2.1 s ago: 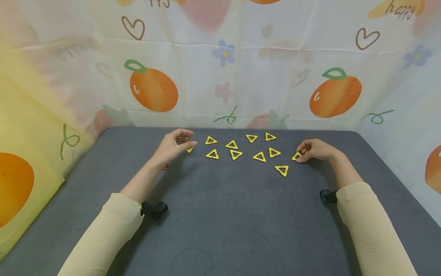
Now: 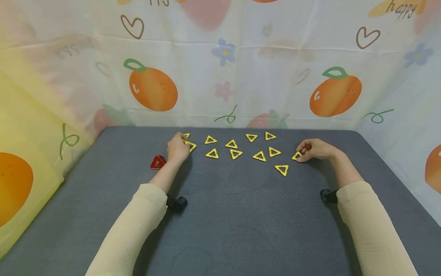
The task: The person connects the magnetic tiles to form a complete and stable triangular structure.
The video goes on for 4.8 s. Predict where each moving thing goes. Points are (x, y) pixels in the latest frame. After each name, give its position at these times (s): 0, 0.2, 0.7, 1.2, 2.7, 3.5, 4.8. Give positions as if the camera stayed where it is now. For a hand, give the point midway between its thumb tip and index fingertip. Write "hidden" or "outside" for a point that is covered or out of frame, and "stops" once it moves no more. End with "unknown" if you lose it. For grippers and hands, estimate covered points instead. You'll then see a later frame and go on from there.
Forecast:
yellow and red triangular magnetic tile: (190, 146) (192, 143) (209, 153) (229, 179) (234, 191) stops
yellow and red triangular magnetic tile: (298, 156) (298, 156) (298, 156) (298, 156) (298, 156) (298, 156) (261, 157)
left hand: (184, 141) (187, 138) (206, 148) (226, 173) (228, 188) stops
right hand: (292, 155) (291, 156) (291, 156) (291, 156) (292, 155) (292, 155) (255, 157)

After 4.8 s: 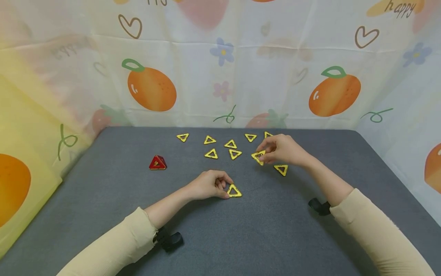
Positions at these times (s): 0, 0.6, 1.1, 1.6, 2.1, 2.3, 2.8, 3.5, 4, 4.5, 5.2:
yellow and red triangular magnetic tile: (260, 157) (244, 177) (240, 184) stops
left hand: (227, 190) (227, 190) (227, 190) (227, 191) (226, 191) (226, 190) (225, 184) (190, 133) (179, 134) (180, 136) (183, 136)
right hand: (254, 157) (238, 176) (234, 184) (232, 190) stops

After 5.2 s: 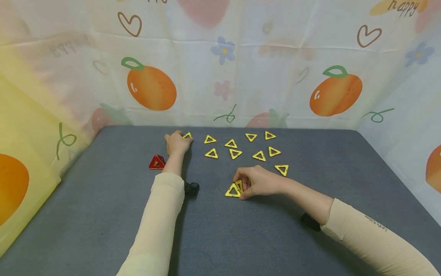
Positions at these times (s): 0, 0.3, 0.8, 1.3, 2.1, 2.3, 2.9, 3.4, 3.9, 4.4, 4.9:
yellow and red triangular magnetic tile: (187, 136) (188, 137) (188, 137) (192, 138) (215, 159) (219, 168) (224, 182) (227, 185) (230, 186) stops
left hand: (183, 136) (185, 136) (185, 138) (188, 133) (213, 157) (217, 166) (222, 180) (226, 184) (228, 187) stops

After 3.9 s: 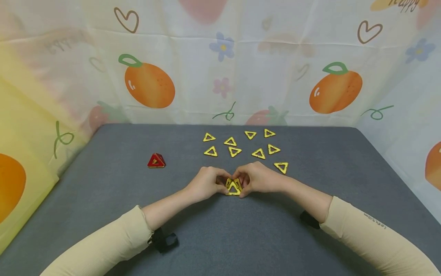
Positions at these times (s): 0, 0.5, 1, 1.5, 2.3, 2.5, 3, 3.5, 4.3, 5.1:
left hand: (227, 185) (228, 186) (228, 188) (227, 189) (219, 174) (215, 164) (207, 147) (210, 147) (209, 149) (208, 152)

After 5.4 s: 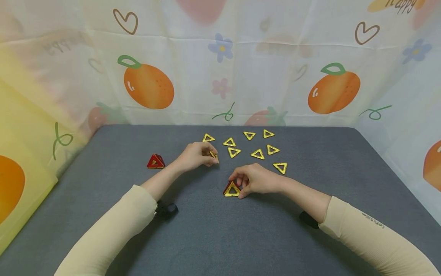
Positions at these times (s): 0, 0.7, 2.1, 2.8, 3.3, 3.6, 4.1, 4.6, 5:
yellow and red triangular magnetic tile: (236, 186) (236, 186) (237, 186) (237, 185) (236, 186) (236, 185) (236, 185) (231, 182) (218, 177)
yellow and red triangular magnetic tile: (213, 156) (225, 169) (232, 190) (232, 188) (231, 189) (232, 188) (232, 188) (227, 185) (214, 179)
left hand: (213, 157) (220, 166) (228, 186) (227, 189) (226, 191) (226, 191) (225, 192) (221, 187) (208, 181)
right hand: (229, 189) (229, 190) (230, 191) (233, 191) (234, 191) (233, 191) (233, 191) (227, 187) (214, 182)

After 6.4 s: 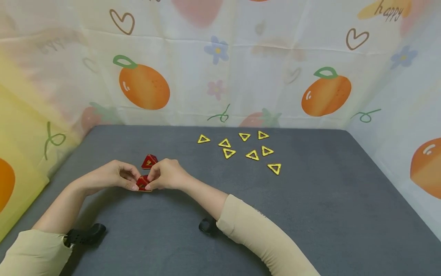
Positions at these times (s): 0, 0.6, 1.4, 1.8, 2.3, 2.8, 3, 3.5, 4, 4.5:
left hand: (137, 185) (136, 186) (136, 185) (137, 184) (136, 184) (136, 183) (136, 183) (136, 181) (131, 163) (158, 130)
right hand: (145, 185) (144, 186) (144, 186) (156, 175) (212, 151) (264, 154) (268, 159) (270, 166) stops

